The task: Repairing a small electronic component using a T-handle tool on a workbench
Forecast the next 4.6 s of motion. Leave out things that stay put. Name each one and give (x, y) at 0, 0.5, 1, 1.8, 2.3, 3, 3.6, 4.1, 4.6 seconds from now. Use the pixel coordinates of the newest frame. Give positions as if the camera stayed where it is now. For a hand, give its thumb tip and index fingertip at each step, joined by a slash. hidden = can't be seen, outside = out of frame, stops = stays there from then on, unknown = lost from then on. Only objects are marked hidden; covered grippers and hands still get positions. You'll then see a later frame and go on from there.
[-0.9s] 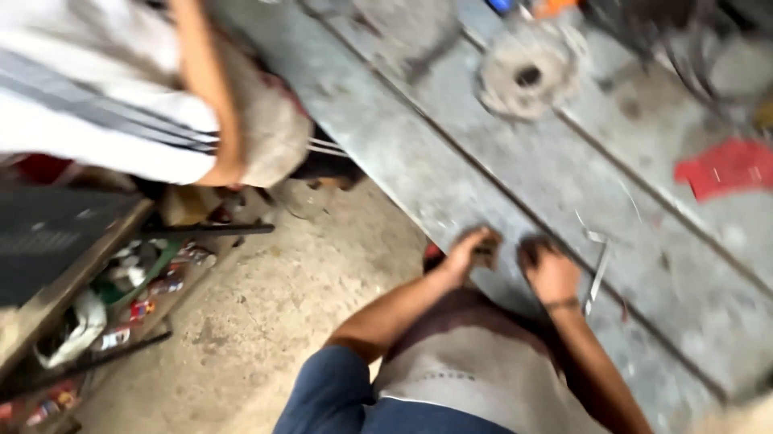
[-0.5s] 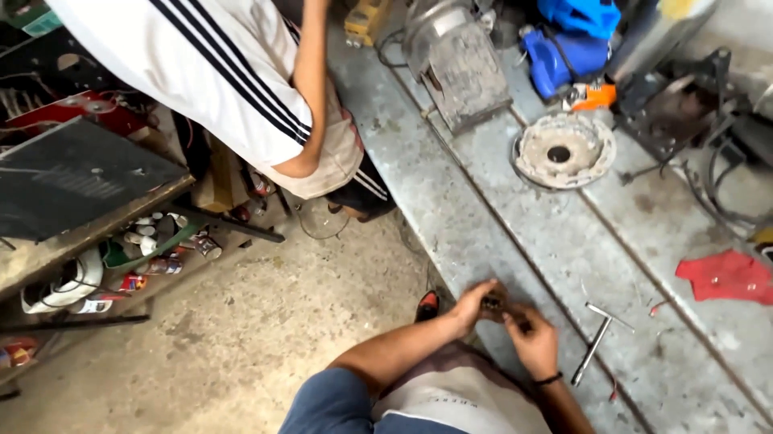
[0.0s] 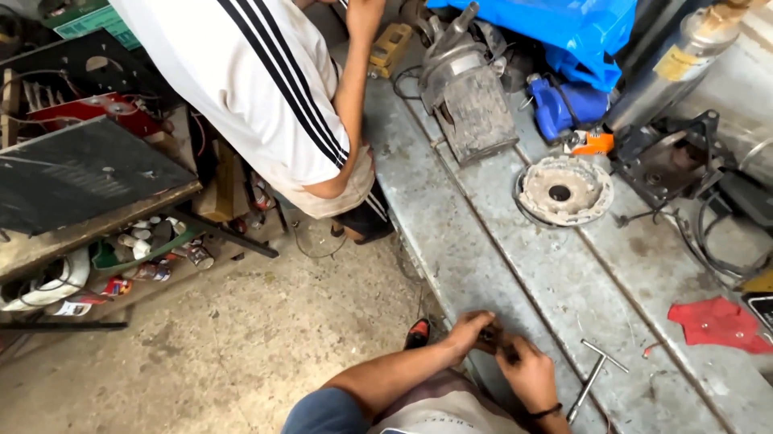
small dark electronic component: (489, 338) (497, 343) (508, 345) (516, 351) (512, 351) (505, 349) (506, 346) (506, 345) (504, 335)
left hand: (493, 313)/(499, 326) (504, 318)/(506, 332) (515, 316)/(519, 334) (527, 324)/(529, 343) (522, 324)/(525, 344) (515, 323)/(518, 340) (517, 319)/(519, 339) (516, 318)/(519, 337) (511, 310)/(515, 328)
right hand: (501, 353)/(503, 338) (506, 358)/(507, 349) (518, 359)/(518, 353) (528, 368)/(526, 359) (525, 366)/(522, 357) (518, 363)/(514, 355) (518, 362)/(515, 352) (516, 359)/(514, 351) (514, 351)/(510, 342)

